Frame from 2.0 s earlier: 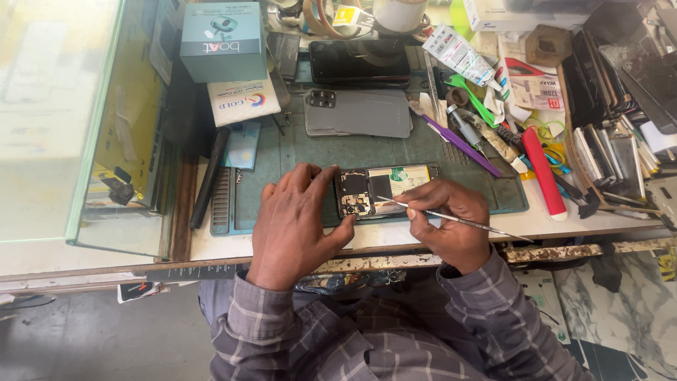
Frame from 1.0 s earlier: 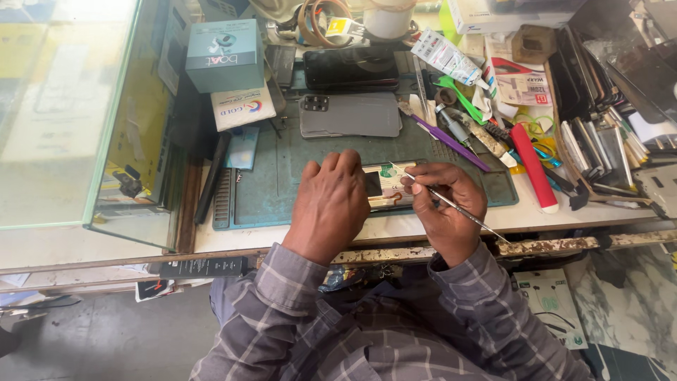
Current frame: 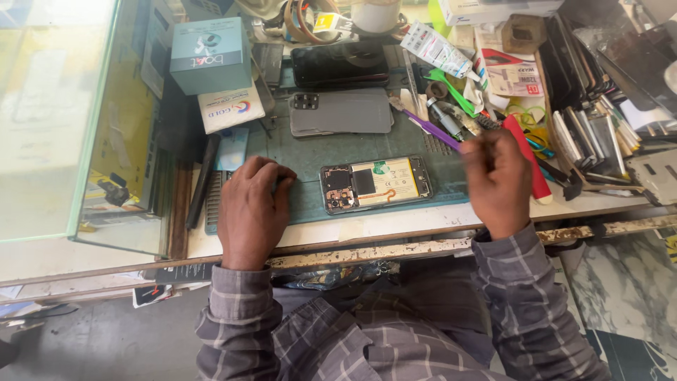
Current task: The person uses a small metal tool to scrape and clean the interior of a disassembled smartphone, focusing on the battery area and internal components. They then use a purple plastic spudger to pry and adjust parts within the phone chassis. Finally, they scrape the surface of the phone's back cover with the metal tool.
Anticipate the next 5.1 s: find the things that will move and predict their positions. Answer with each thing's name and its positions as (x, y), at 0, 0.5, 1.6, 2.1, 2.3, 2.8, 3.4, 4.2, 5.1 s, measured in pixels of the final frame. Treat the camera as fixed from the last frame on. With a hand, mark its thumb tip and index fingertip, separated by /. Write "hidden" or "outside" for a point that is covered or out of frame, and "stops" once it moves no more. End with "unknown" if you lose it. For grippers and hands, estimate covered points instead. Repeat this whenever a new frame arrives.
thin metal scraping tool: (452, 170) (452, 149) (450, 150) (448, 152) (447, 151) (449, 155) (456, 156) (496, 179) (495, 209)
grey phone back cover: (341, 111) (341, 111) (347, 113) (344, 112) (342, 112) (342, 115) (374, 169) (376, 193) (377, 191)
left hand: (288, 180)/(287, 177) (301, 170)/(289, 153) (323, 139)/(308, 118) (318, 139)/(305, 116) (317, 142)/(303, 116) (321, 146)/(306, 103) (349, 209)/(329, 152) (358, 227)/(346, 181) (359, 223)/(353, 186)
right hand: (471, 149)/(477, 153) (454, 160)/(453, 141) (441, 166)/(447, 154) (444, 164)/(452, 155) (446, 162)/(452, 153) (452, 161)/(452, 154) (457, 158)/(456, 146) (484, 161)/(461, 155) (453, 195)/(451, 190)

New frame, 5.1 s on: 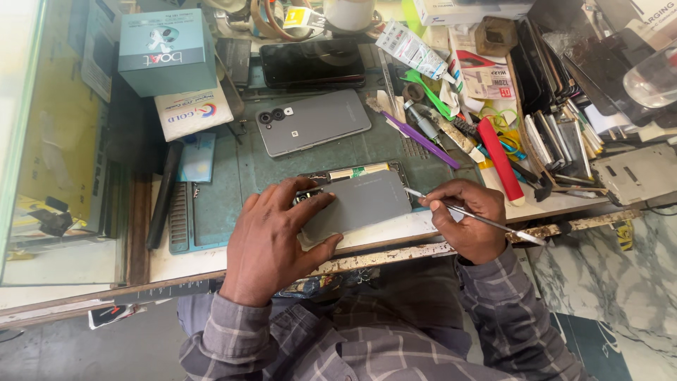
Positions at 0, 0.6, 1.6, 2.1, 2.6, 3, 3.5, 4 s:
thin metal scraping tool: (474, 216) (465, 216) (452, 225) (432, 202) (483, 203) (479, 207) (473, 205) (499, 167)
grey phone back cover: (354, 204) (355, 205) (355, 202) (337, 187) (353, 212) stops
opened phone with exposed battery: (352, 174) (352, 174) (352, 174) (337, 153) (340, 161) stops
left hand: (336, 237)/(328, 198) (337, 237)/(331, 198) (335, 234)/(324, 195) (323, 218)/(304, 182) (330, 246)/(324, 206) (375, 236)/(376, 210) (372, 231)/(372, 205) (370, 233)/(366, 207)
right hand: (432, 201)/(430, 196) (425, 198)/(425, 189) (425, 197)/(422, 190) (409, 182)/(409, 178) (453, 172)/(445, 152) (443, 190)/(437, 172) (440, 197)/(442, 186) (486, 173)/(506, 147)

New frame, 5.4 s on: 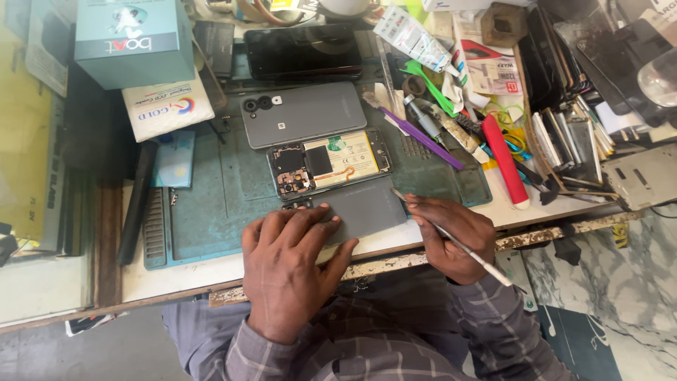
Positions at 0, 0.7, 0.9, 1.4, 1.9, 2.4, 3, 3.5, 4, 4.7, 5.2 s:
thin metal scraping tool: (453, 238) (453, 236) (458, 238) (455, 236) (457, 236) (469, 237) (485, 203) (481, 220) (466, 225) (481, 227) (477, 231)
right hand: (422, 215)/(417, 205) (421, 214)/(417, 205) (421, 215)/(419, 208) (421, 214)/(419, 207) (422, 213)/(419, 205) (423, 211)/(421, 208) (453, 196)/(441, 192) (434, 211)/(428, 209) (429, 210)/(425, 207) (432, 211)/(428, 214) (429, 214)/(426, 215)

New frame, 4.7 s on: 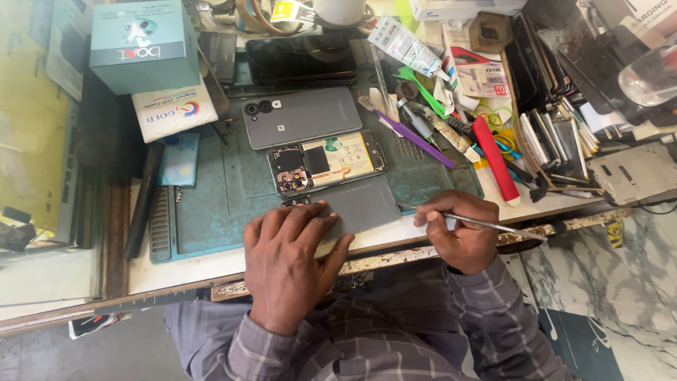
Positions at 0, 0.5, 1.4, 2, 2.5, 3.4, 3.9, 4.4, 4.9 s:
thin metal scraping tool: (472, 221) (468, 225) (464, 225) (441, 218) (441, 228) (477, 195) (467, 187) (469, 209) (457, 217)
right hand: (425, 207)/(421, 209) (422, 209)/(420, 211) (417, 206)/(414, 203) (413, 201)/(403, 186) (418, 202)/(411, 193) (432, 201)/(423, 203) (424, 192)/(417, 190) (420, 197)/(416, 196) (413, 205)/(411, 199)

